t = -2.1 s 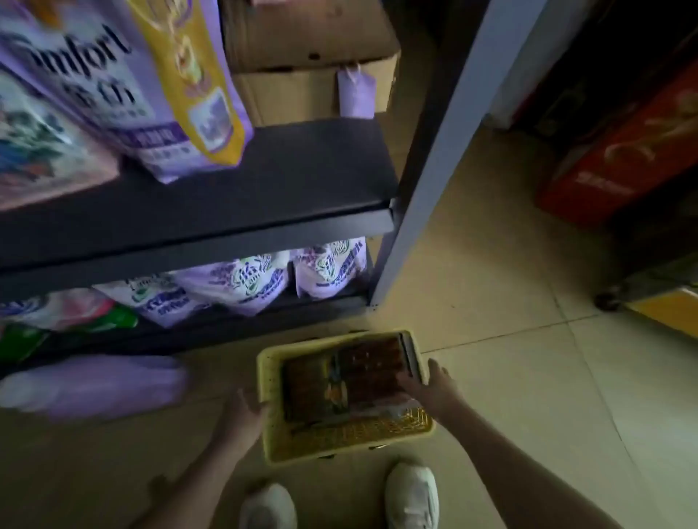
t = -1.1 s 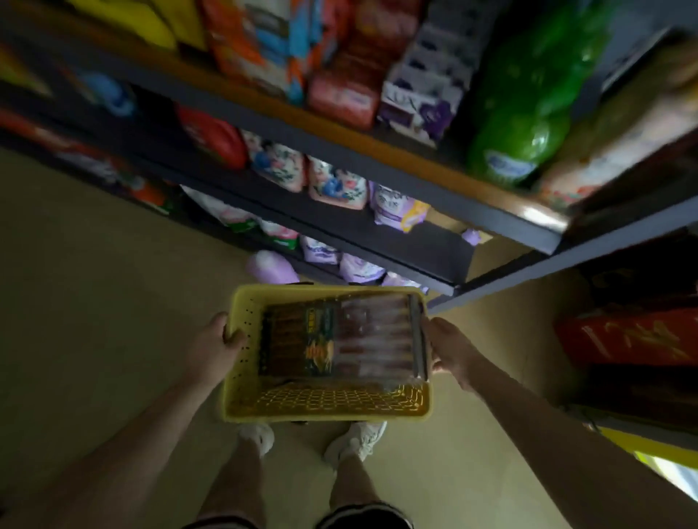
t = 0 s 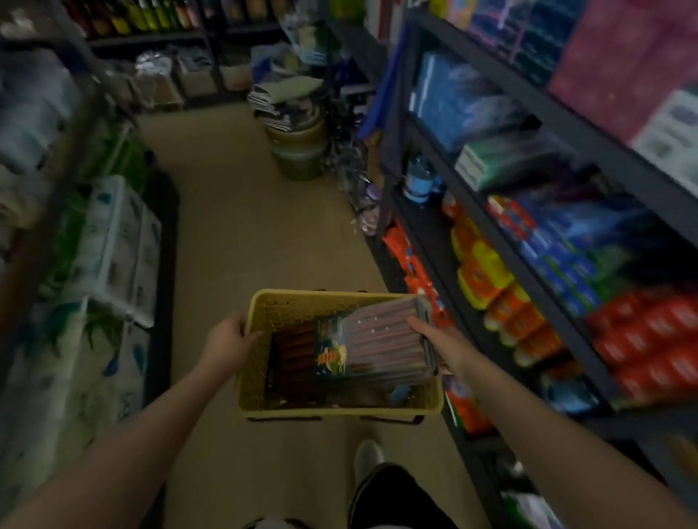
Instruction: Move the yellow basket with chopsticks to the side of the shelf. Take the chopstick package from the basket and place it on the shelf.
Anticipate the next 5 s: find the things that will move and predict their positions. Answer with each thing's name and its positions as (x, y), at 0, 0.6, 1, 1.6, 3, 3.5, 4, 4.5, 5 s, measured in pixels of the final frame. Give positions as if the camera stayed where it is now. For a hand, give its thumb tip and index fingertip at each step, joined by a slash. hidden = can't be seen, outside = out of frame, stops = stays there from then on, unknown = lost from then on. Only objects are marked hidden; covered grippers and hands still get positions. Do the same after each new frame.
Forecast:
yellow plastic basket: (340, 354) (275, 162) (271, 85) (280, 49) (297, 59) (295, 49) stops
pack of brown chopsticks: (351, 345) (282, 158) (279, 90) (283, 46) (297, 47) (296, 41) (290, 41) (279, 19) (271, 19)
left hand: (263, 331)/(260, 329) (219, 145)/(218, 144) (226, 69)/(226, 67) (250, 28)/(250, 30) (290, 38)/(294, 39) (282, 31)/(287, 33) (282, 39)/(281, 40) (278, 26)/(280, 34) (270, 6)/(273, 4)
right hand: (402, 316)/(405, 329) (302, 116)/(316, 137) (299, 59)/(308, 67) (301, 27)/(302, 37) (302, 40)/(312, 61) (287, 41)/(309, 43) (298, 44)/(313, 48) (284, 5)/(284, 4) (291, 35)/(301, 39)

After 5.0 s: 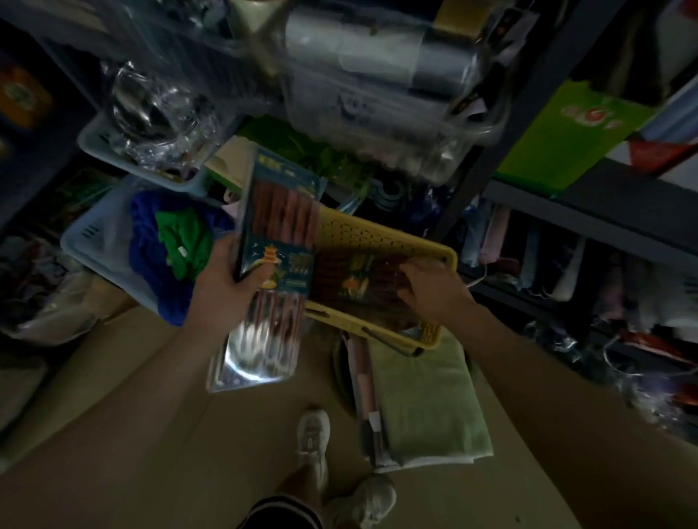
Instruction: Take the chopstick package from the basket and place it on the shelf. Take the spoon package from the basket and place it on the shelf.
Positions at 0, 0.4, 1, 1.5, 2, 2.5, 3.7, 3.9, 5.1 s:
pack of brown chopsticks: (269, 273) (264, 269) (399, 248) outside hidden outside hidden hidden hidden
pack of brown chopsticks: (362, 284) (359, 281) (592, 308) hidden hidden hidden hidden hidden hidden
pack of brown chopsticks: hidden hidden (407, 306) (407, 306) (407, 306) (407, 306) (407, 306) (407, 306) (302, 199)
left hand: (272, 260)/(251, 233) (271, 257)/(257, 223) (393, 261)/(380, 210) outside unknown
right hand: (394, 286)/(399, 262) (394, 319)/(385, 250) (630, 411)/(574, 333) unknown

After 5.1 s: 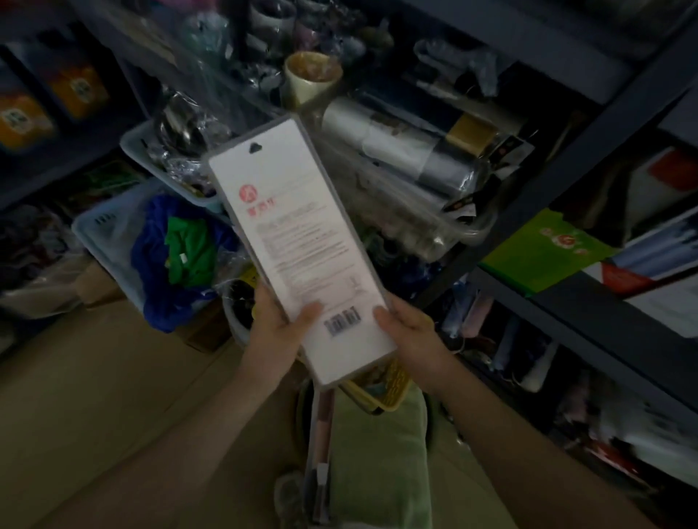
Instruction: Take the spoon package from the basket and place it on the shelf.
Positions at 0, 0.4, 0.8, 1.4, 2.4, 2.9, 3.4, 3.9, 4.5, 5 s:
pack of brown chopsticks: (302, 251) (274, 268) (281, 328) (286, 359) outside outside outside stops
packaged spoons with yellow card: hidden (342, 347) (347, 356) (392, 341) hidden hidden hidden outside outside outside
left hand: (323, 304)/(294, 263) (260, 299)/(238, 264) (271, 337)/(257, 310) (266, 382)/(267, 334) unknown
right hand: (370, 309)/(358, 299) (352, 340)/(355, 331) (347, 355)/(356, 346) (389, 339)/(379, 330) unknown

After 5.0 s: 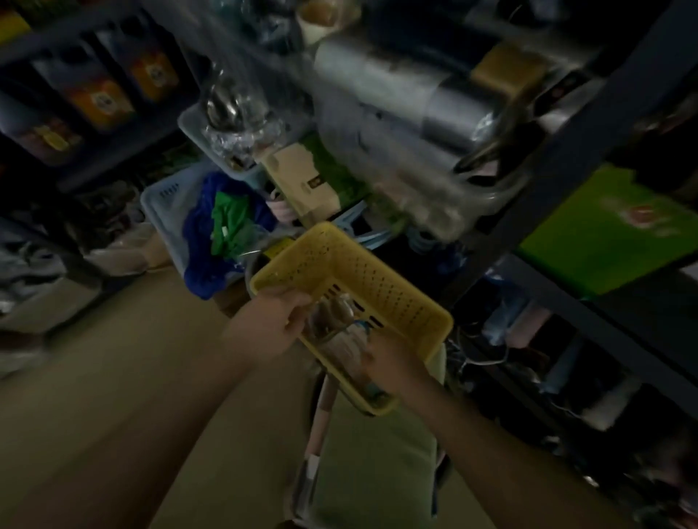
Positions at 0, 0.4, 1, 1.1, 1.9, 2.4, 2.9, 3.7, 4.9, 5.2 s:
packaged spoons with white-backed cards: hidden hidden (354, 349) (357, 348) (345, 322) (373, 288) hidden hidden hidden hidden
packaged spoon with blue and yellow card: (344, 333) (346, 332) (382, 304) (385, 308) (392, 310) (458, 313) hidden hidden hidden hidden
left hand: (305, 308)/(314, 292) (319, 293)/(326, 290) (315, 313)/(345, 312) (315, 315)/(352, 307) (308, 306)/(318, 297) (358, 305)/(309, 292) unknown
right hand: (360, 349)/(368, 361) (354, 352)/(375, 333) (402, 325)/(413, 311) (400, 329)/(415, 310) (398, 327)/(424, 325) (453, 353)/(470, 372) unknown

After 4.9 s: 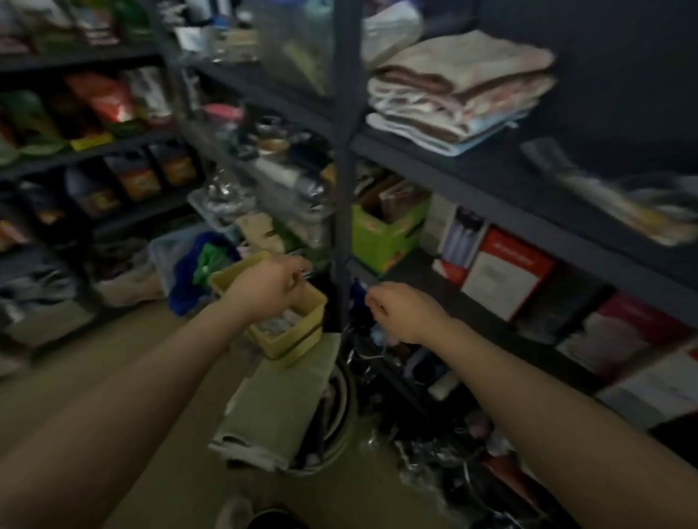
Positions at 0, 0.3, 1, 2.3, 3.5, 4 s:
packaged spoon with yellow card: hidden hidden hidden (257, 322) (241, 216) (314, 152)
packaged spoons with blue and yellow card: hidden (266, 289) (266, 289) (282, 319) (281, 216) (476, 134)
left hand: (303, 277)/(312, 264) (221, 281)/(218, 286) (251, 294)/(263, 294) (246, 327)/(259, 317) (255, 227)/(249, 229) (353, 148)/(352, 153)
right hand: (373, 304)/(371, 308) (309, 309)/(305, 314) (270, 345)/(286, 340) (295, 338)/(306, 332) (283, 241)/(307, 250) (486, 175)/(504, 206)

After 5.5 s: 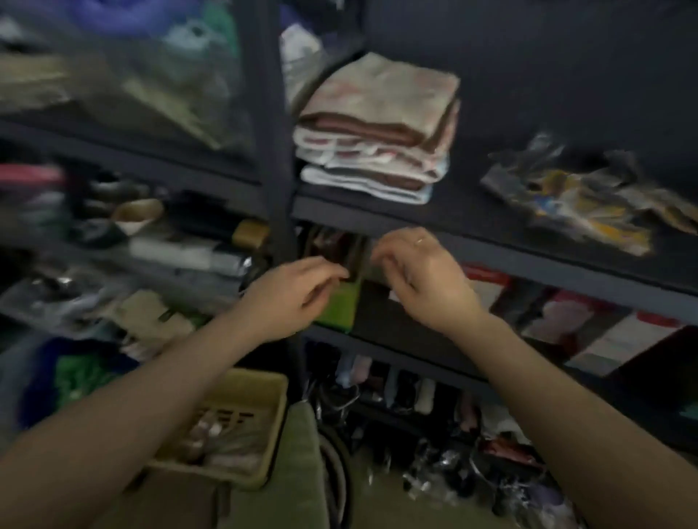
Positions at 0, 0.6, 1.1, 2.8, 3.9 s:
bunch of spoons with yellow cards: hidden (196, 439) (196, 439) (215, 450) (486, 265)
clear spoon packs with light blue label: (224, 438) (224, 438) (232, 440) (243, 425) (656, 228)
left hand: (335, 288)/(347, 280) (161, 402)/(174, 396) (189, 410)/(199, 407) (200, 470)/(204, 464) (468, 326)/(475, 288)
right hand: (386, 259)/(375, 263) (234, 448)/(237, 432) (246, 439)/(248, 434) (265, 410)/(264, 411) (642, 264)/(669, 278)

